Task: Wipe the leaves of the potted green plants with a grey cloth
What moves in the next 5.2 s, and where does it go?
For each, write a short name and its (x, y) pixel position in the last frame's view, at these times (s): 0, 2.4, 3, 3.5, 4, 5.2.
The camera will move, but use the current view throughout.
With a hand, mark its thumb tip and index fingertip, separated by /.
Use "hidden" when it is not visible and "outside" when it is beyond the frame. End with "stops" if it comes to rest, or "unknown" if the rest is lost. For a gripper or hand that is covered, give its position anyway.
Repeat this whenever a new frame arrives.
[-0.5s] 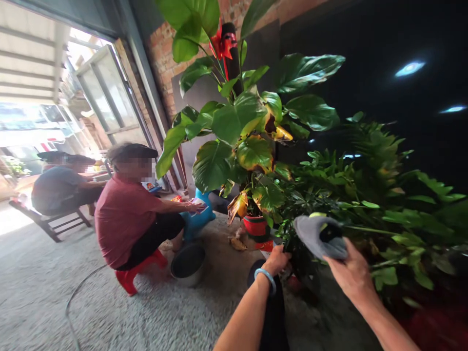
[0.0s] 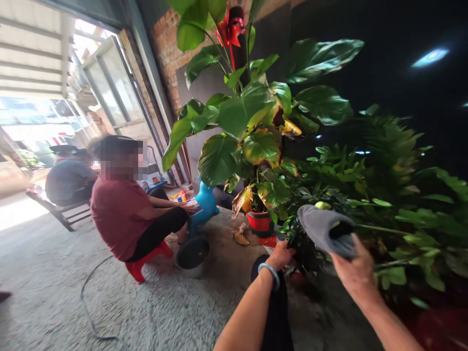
grey cloth: (326, 230) (312, 263) (301, 265) (309, 270) (305, 270) (303, 219)
left hand: (300, 254)/(302, 255) (315, 262)/(298, 251) (303, 269)/(294, 250) (308, 276)/(300, 251) (303, 274)/(297, 250) (308, 232)/(294, 212)
right hand: (335, 247)/(341, 245) (327, 252)/(326, 248) (329, 255)/(325, 248) (330, 258)/(328, 253) (331, 259)/(332, 258) (330, 262)/(326, 261)

